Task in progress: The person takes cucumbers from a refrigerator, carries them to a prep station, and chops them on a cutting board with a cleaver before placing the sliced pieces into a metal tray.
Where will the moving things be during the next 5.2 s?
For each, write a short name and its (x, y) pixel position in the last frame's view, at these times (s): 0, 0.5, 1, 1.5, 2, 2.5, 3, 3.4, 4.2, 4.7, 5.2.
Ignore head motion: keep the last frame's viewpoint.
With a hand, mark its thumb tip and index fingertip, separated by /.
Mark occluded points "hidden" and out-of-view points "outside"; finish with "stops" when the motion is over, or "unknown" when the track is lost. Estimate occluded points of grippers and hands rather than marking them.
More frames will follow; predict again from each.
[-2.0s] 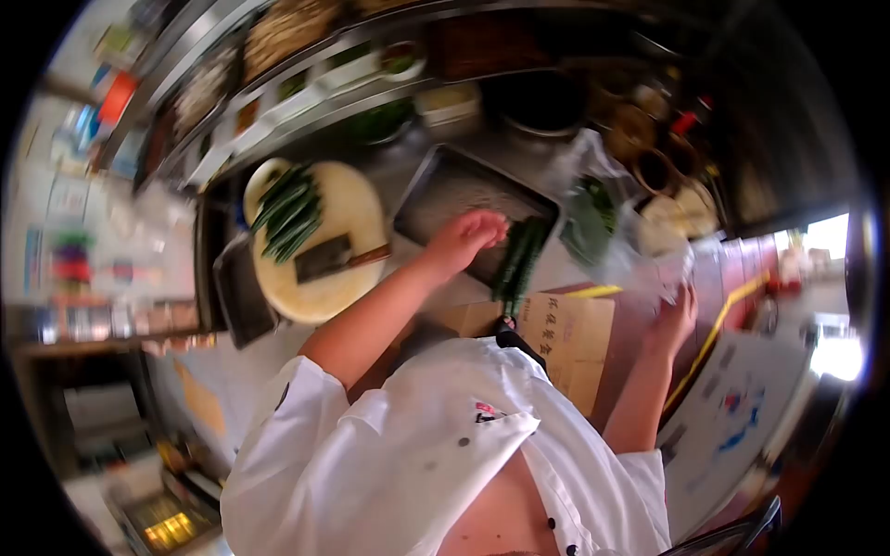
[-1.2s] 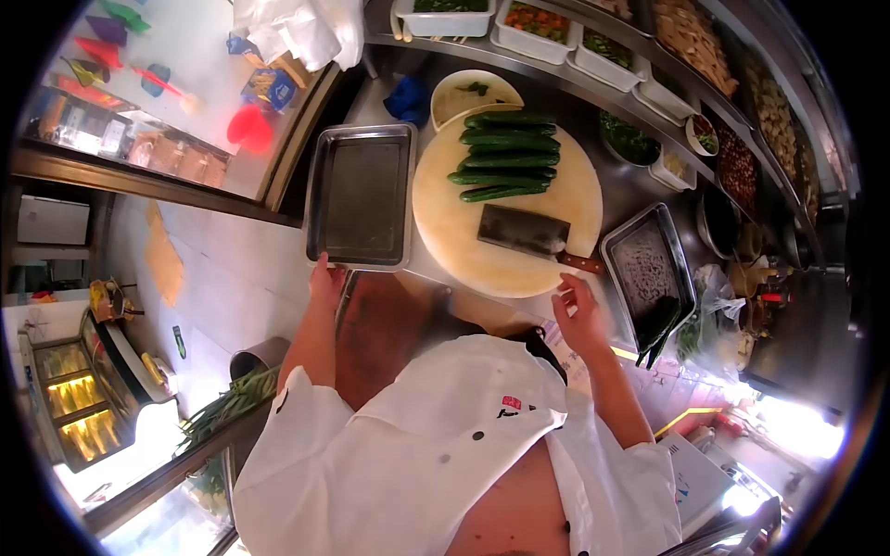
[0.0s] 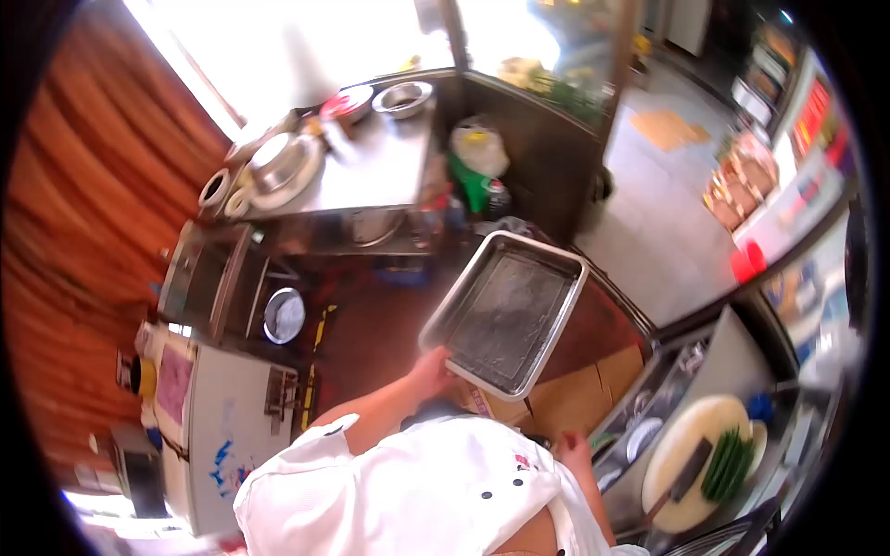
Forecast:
rectangular metal tray: (506, 314) (200, 284) (148, 242) (159, 241) (171, 253) (180, 266) (188, 270) (353, 247) (718, 353) (733, 358) (737, 362)
left hand: (449, 351)/(449, 353) (205, 330)/(206, 334) (132, 275)/(124, 275) (149, 279)/(143, 269) (169, 278)/(166, 270) (168, 282)/(164, 276) (168, 296)/(172, 302) (309, 269)/(318, 270) (688, 310)/(684, 308) (716, 315)/(711, 314) (747, 391)/(749, 389)
right hand: (561, 438)/(564, 434) (471, 371)/(475, 371) (404, 290)/(409, 291) (331, 251)/(335, 252) (348, 318)/(350, 322) (348, 346)/(353, 348) (410, 482)/(407, 483) (430, 471)/(432, 473) (592, 507)/(598, 510) (656, 502)/(672, 495) (649, 465)/(666, 469)

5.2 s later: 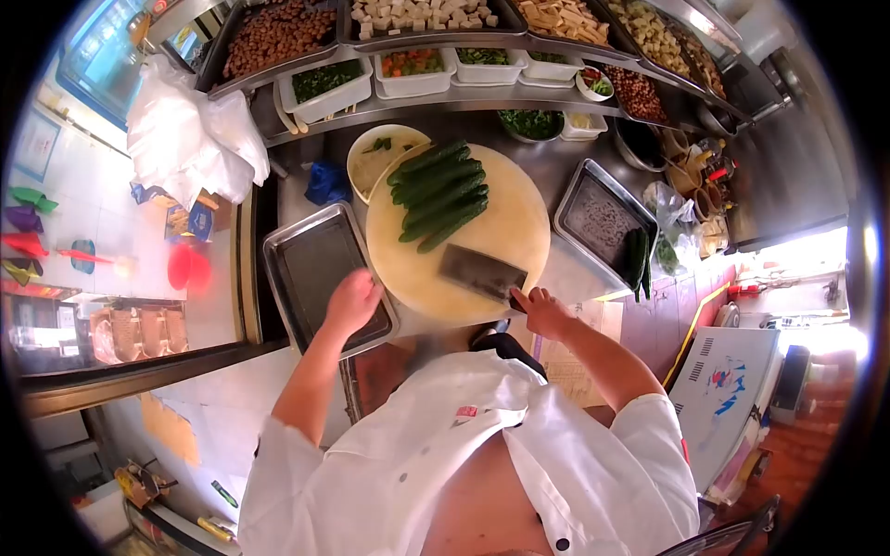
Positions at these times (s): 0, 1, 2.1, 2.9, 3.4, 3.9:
cleaver with wooden handle: (488, 275) (565, 295) (516, 282) (482, 282) (453, 298) (540, 303)
green cucumber: (453, 227) (488, 254) (490, 284) (503, 277) stops
green cucumber: (444, 215) (444, 215) (444, 215) (444, 215) (444, 215) (464, 227)
left hand: (377, 287)/(368, 281) (449, 280)/(443, 270) (454, 293)/(449, 285) (426, 323)/(419, 305) (406, 296)/(401, 282) (440, 254)/(432, 247)
right hand: (532, 320)/(515, 290) (573, 354)/(578, 324) (519, 335)/(525, 304) (486, 350)/(487, 317) (486, 352)/(473, 326) (538, 364)/(544, 337)

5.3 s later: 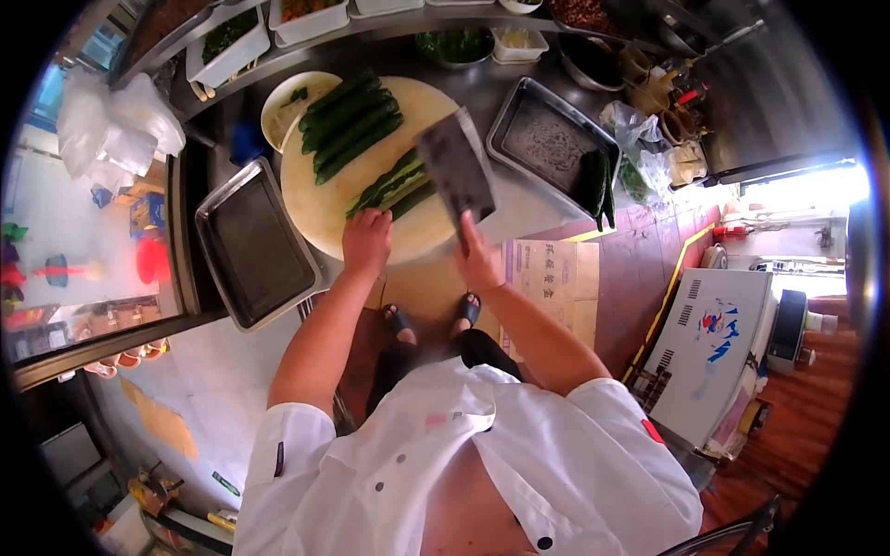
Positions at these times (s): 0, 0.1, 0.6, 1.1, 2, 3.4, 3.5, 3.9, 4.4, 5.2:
cleaver with wooden handle: (458, 172) (438, 196) (405, 213) (394, 212) (477, 150) (403, 166) (403, 165) (395, 174) (378, 192) (392, 175)
green cucumber: (389, 182) (389, 182) (389, 182) (389, 182) (389, 182) (399, 149) (400, 146) (396, 150) hidden hidden
green cucumber: (412, 200) (410, 202) (409, 196) (409, 196) (420, 182) (412, 176) (413, 175) (405, 180) hidden hidden
left hand: (389, 225)/(389, 215) (389, 224)/(389, 213) (353, 255)/(346, 237) (344, 286)/(339, 269) (391, 227)/(378, 209) (409, 195)/(402, 178) (406, 196)/(400, 180) (389, 203)/(383, 186) (368, 214)/(361, 198) (371, 222)/(334, 196)
right hand: (460, 246)/(464, 210) (453, 257)/(451, 220) (426, 279)/(418, 243) (429, 280)/(416, 245) (520, 186)/(517, 182) (458, 183)/(465, 175) (460, 184)/(466, 176) (451, 189)/(458, 183) (433, 214)/(440, 204) (439, 210)/(443, 198)

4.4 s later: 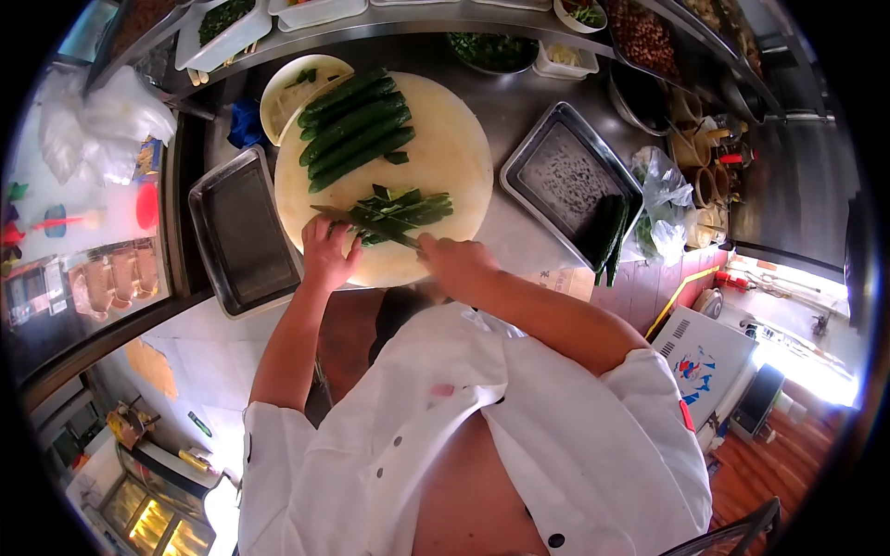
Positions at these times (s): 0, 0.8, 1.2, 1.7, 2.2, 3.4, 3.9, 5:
cleaver with wooden handle: (369, 227) (386, 209) (467, 186) (490, 201) (414, 202) (386, 218) (467, 225) (316, 252)
chopped cucumber pieces: (392, 215) (383, 217) (387, 215) (385, 217) (374, 218) (243, 239) (243, 239) (227, 241)
left hand: (357, 240)/(351, 224) (360, 247)/(324, 216) (423, 220)/(391, 168) (431, 236)/(415, 184) (430, 211)/(420, 189) (287, 230)/(277, 215) (384, 258)/(378, 220) (247, 235)/(243, 221)
right hand: (422, 262)/(432, 249) (429, 260)/(437, 243) (484, 245)/(496, 234) (505, 243)/(506, 254) (421, 258)/(430, 266) (410, 265)/(419, 278) (481, 267)/(484, 290) (333, 302)/(344, 311)

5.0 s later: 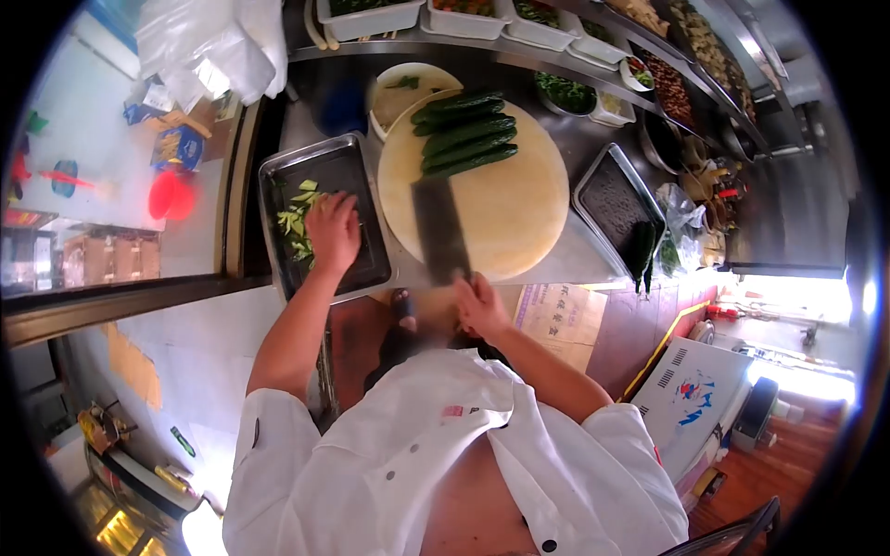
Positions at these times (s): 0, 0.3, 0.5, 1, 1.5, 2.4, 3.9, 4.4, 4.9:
cleaver with wooden handle: (442, 234) (544, 254) (564, 256) (616, 211) (550, 212) (508, 219) (562, 270) (596, 206) (552, 212)
green cucumber: (471, 161) (471, 161) (478, 162) (500, 220) (493, 216) (485, 202) stops
green cucumber: (467, 147) (467, 147) (467, 147) (467, 147) (467, 147) (467, 147) (502, 159) (538, 221) (539, 227)
left hand: (354, 211)/(354, 195) (447, 159)/(433, 135) (452, 145)/(438, 131) (475, 239)/(476, 219) (467, 237)/(466, 220) (445, 239)/(435, 218) (466, 182)/(453, 170) (488, 239)/(481, 225) (487, 239)/(482, 225)
right hand: (456, 283)/(462, 293) (543, 303)/(543, 304) (563, 307)/(563, 302) (602, 282)/(617, 249) (547, 283)/(556, 248) (499, 294)/(510, 259) (542, 328)/(561, 300) (589, 284)/(606, 246) (552, 276)/(559, 241)

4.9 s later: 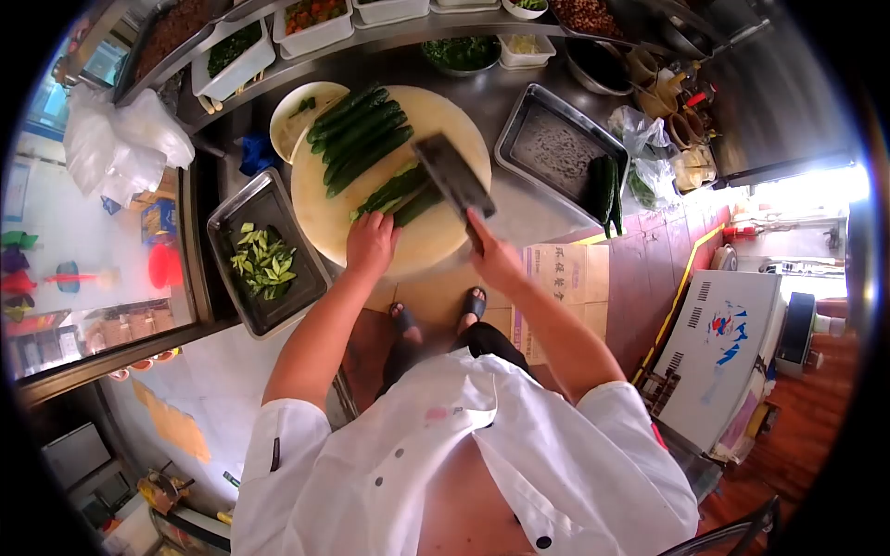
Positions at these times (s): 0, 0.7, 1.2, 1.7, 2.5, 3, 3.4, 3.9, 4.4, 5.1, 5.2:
cleaver with wooden handle: (456, 181) (443, 198) (401, 221) (414, 221) (480, 155) (440, 162) (427, 168) (412, 176) (394, 189) (365, 210) (364, 213)
green cucumber: (419, 204) (389, 222) (389, 222) (389, 222) (429, 177) (429, 168) (425, 159) (423, 156) (418, 166) (398, 177) (399, 181)
left hand: (398, 230)/(389, 217) (377, 249)/(363, 229) (352, 282)/(343, 265) (361, 274)/(354, 256) (397, 241)/(383, 219) (431, 207)/(395, 170) (425, 205)/(407, 176) (414, 207)/(402, 187) (398, 217)/(386, 199) (374, 233)/(362, 214) (373, 236)/(361, 217)
right hand: (478, 249)/(474, 208) (443, 271)/(444, 235) (422, 290)/(413, 254) (438, 291)/(437, 250) (525, 187)/(520, 175) (485, 174)/(490, 168) (482, 181)/(487, 174) (465, 193)/(473, 187) (446, 207)/(453, 202) (421, 229)/(427, 218) (416, 232)/(422, 222)

